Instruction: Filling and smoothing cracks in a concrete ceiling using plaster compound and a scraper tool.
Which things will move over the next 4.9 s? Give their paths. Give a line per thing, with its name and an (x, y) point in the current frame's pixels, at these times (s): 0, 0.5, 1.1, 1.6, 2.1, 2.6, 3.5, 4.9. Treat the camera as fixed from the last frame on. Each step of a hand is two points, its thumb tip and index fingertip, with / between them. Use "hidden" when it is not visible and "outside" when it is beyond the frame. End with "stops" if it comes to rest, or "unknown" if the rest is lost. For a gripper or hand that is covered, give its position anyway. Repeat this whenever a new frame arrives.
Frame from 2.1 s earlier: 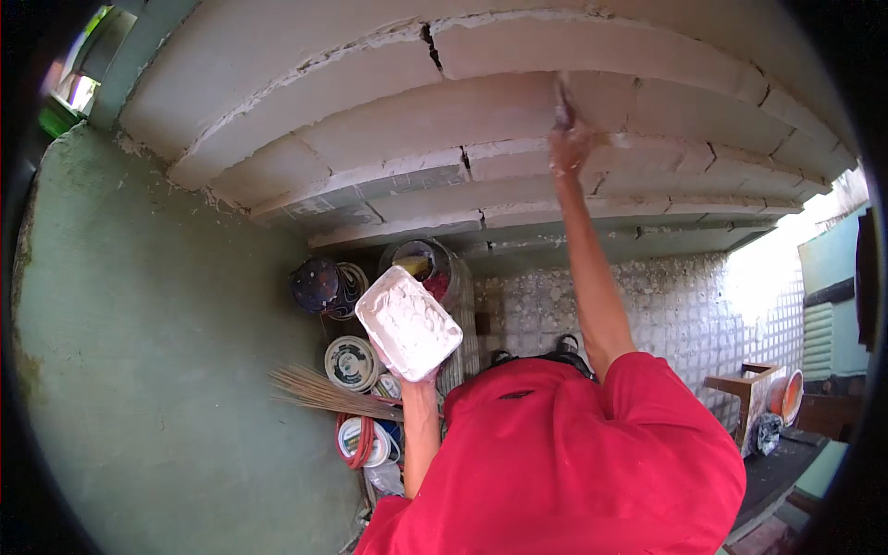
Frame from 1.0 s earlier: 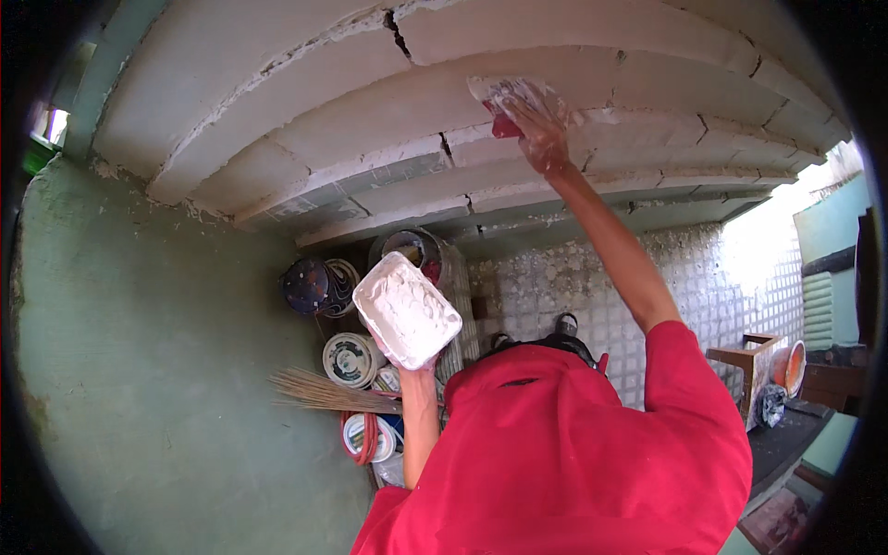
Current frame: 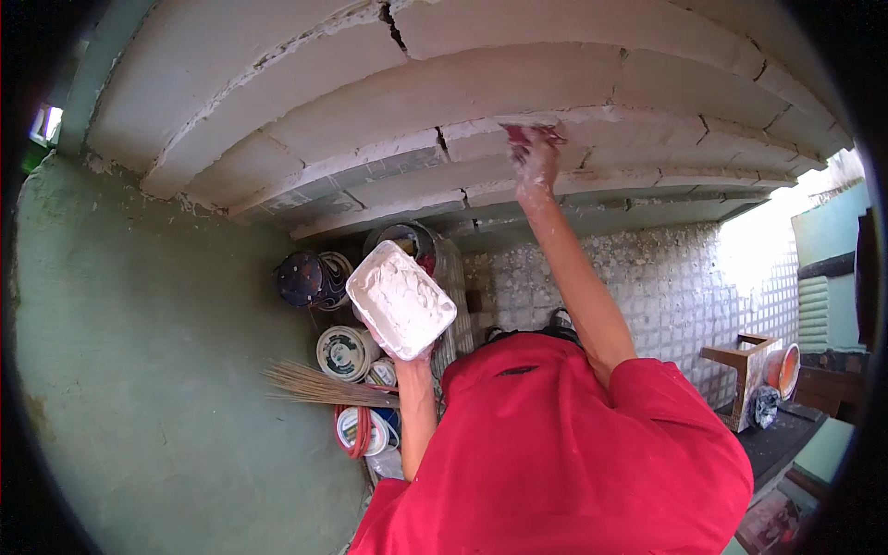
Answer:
white plastic tray of plaster: (401, 300) (404, 294) (408, 302) (407, 306) (406, 310) (383, 317) (372, 322) (372, 319)
red plaster scraper: (531, 133) (505, 95) (507, 98) (521, 94) (546, 93) (446, 116) (464, 104) (434, 120)
right hand: (522, 128)/(526, 126) (491, 83)/(491, 83) (496, 105)/(501, 97) (512, 97)/(516, 90) (536, 115)/(544, 105) (455, 132)/(450, 100) (468, 119)/(449, 97) (449, 134)/(426, 107)

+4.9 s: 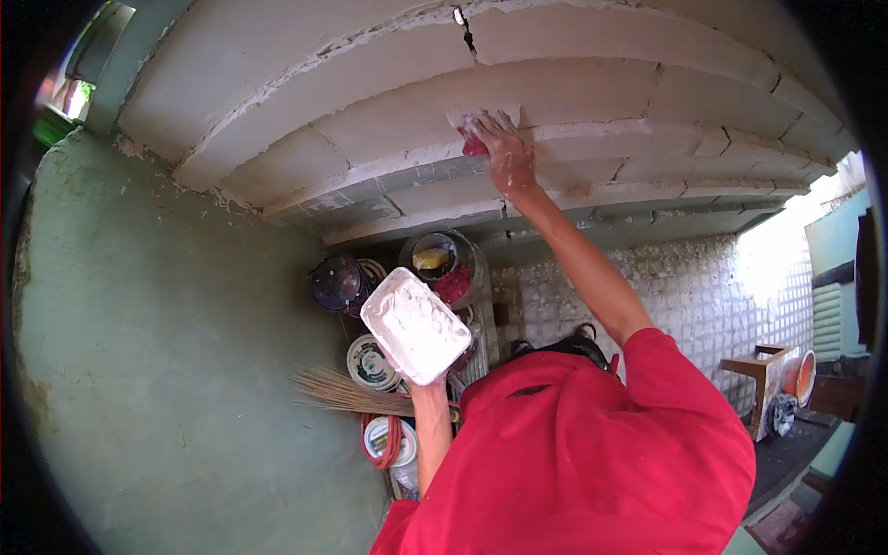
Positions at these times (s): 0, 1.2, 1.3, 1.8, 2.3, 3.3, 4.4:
white plastic tray of plaster: (415, 326) (439, 333) (443, 332) (466, 326) hidden hidden (437, 300)
red plaster scraper: (480, 129) (495, 125) (486, 134) (507, 154) (488, 127) (486, 117) (515, 118)
left hand: (379, 333)/(404, 297) (399, 346)/(423, 307) unknown
right hand: (494, 144)/(473, 116) (514, 134)/(495, 106) (497, 143)/(485, 119) (523, 143)/(515, 145) (485, 115)/(485, 113) (483, 120)/(489, 113) (513, 133)/(512, 137)

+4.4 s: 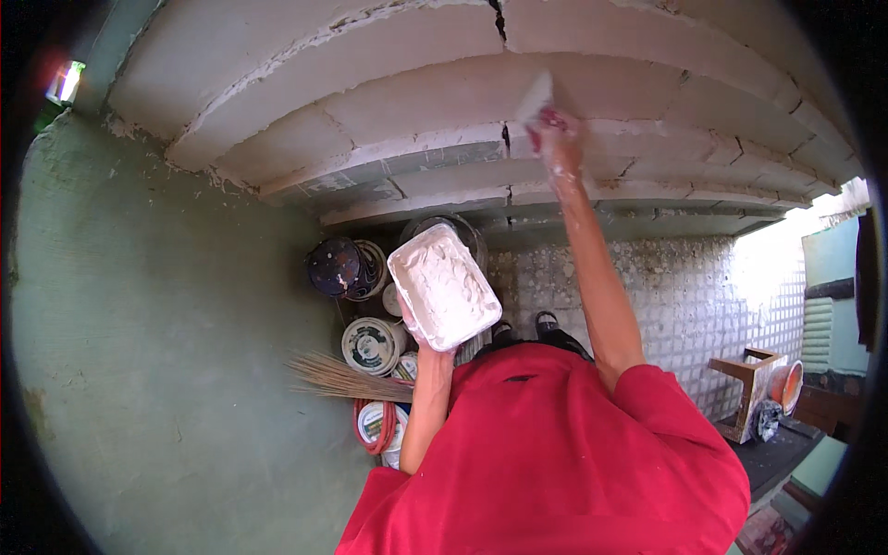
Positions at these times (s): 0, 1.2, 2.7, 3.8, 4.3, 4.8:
white plastic tray of plaster: (444, 287) (421, 303) (475, 285) (484, 284) (460, 259) (444, 255)
red plaster scraper: (538, 107) (492, 98) (507, 258) (507, 260) (502, 226) (471, 129)
left hand: (396, 286)/(431, 253) (380, 303)/(409, 271) (427, 274)/(467, 250) (445, 263)/(478, 246) (413, 249)/(451, 222) (396, 250)/(431, 222)
right hand: (535, 122)/(534, 125) (481, 116)/(474, 92) (504, 270)/(501, 245) (502, 265)/(494, 252) (503, 229)/(495, 217) (466, 123)/(479, 119)

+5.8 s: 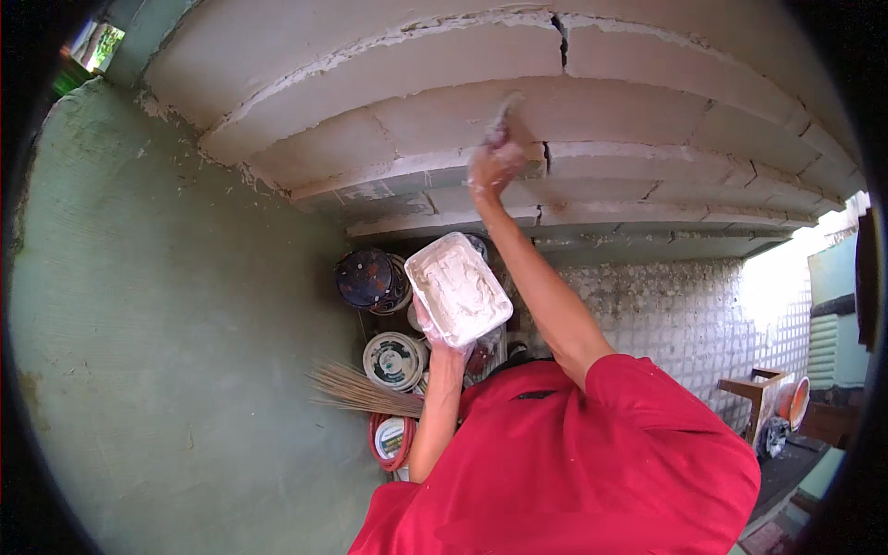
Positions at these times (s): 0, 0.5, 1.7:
white plastic tray of plaster: (458, 289) (463, 285) (444, 305)
red plaster scraper: (501, 123) (567, 117) (454, 123)
left hand: (411, 290)/(441, 259) (419, 282)/(458, 249) (402, 305)/(432, 271)
right hand: (497, 138)/(495, 142) (559, 121)/(557, 129) (467, 134)/(460, 102)

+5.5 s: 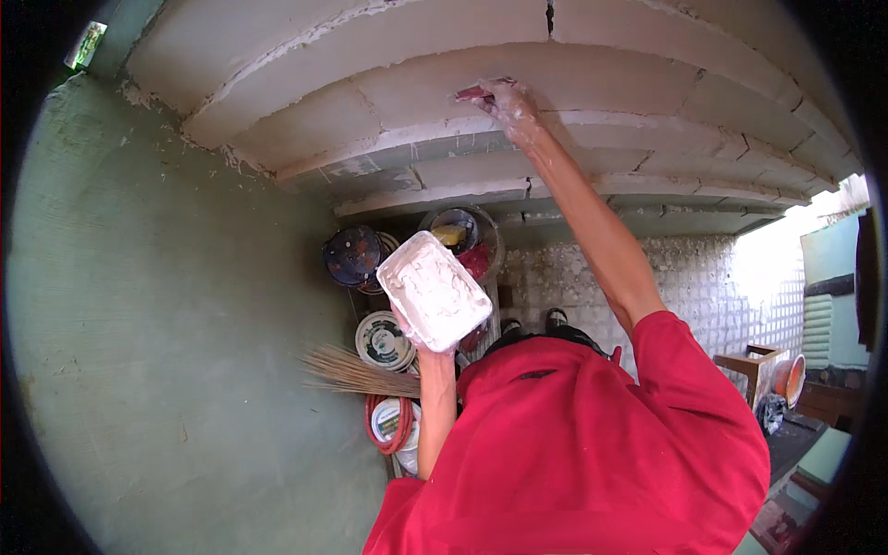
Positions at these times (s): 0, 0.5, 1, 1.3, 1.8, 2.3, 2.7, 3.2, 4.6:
red plaster scraper: (484, 93) (465, 101) (435, 117) (435, 107) (497, 140) (476, 100) (516, 119) (561, 112) (420, 117)
right hand: (482, 81)/(482, 84) (455, 91)/(454, 91) (437, 105)/(437, 105) (435, 97)/(434, 100) (501, 134)/(502, 133) (481, 105)/(480, 102) (515, 112)/(518, 110) (554, 114)/(554, 119) (429, 115)/(426, 112)

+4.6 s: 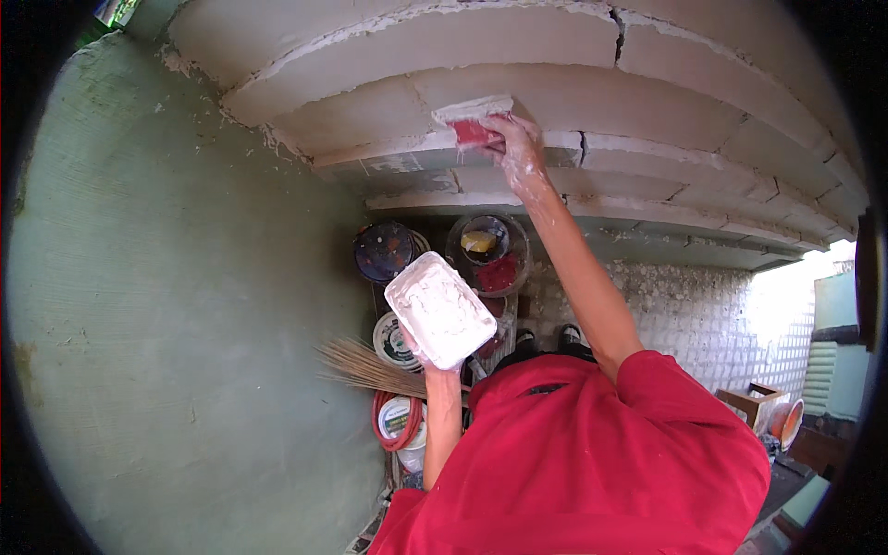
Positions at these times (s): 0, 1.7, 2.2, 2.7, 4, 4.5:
white plastic tray of plaster: (440, 309) (435, 329) (443, 333) (444, 330) (451, 320) (447, 319)
red plaster scraper: (475, 121) (440, 113) (542, 83) (536, 116) (515, 88) (518, 112)
left hand: (398, 314)/(430, 276) (393, 337)/(419, 301) (403, 334)/(427, 303) (400, 333)/(427, 298) (410, 320)/(445, 286) (406, 321)/(441, 285)
right hand: (484, 120)/(481, 116) (448, 118)/(441, 106) (530, 95)/(517, 71) (528, 143)/(515, 123) (519, 110)/(503, 88) (529, 133)/(506, 113)

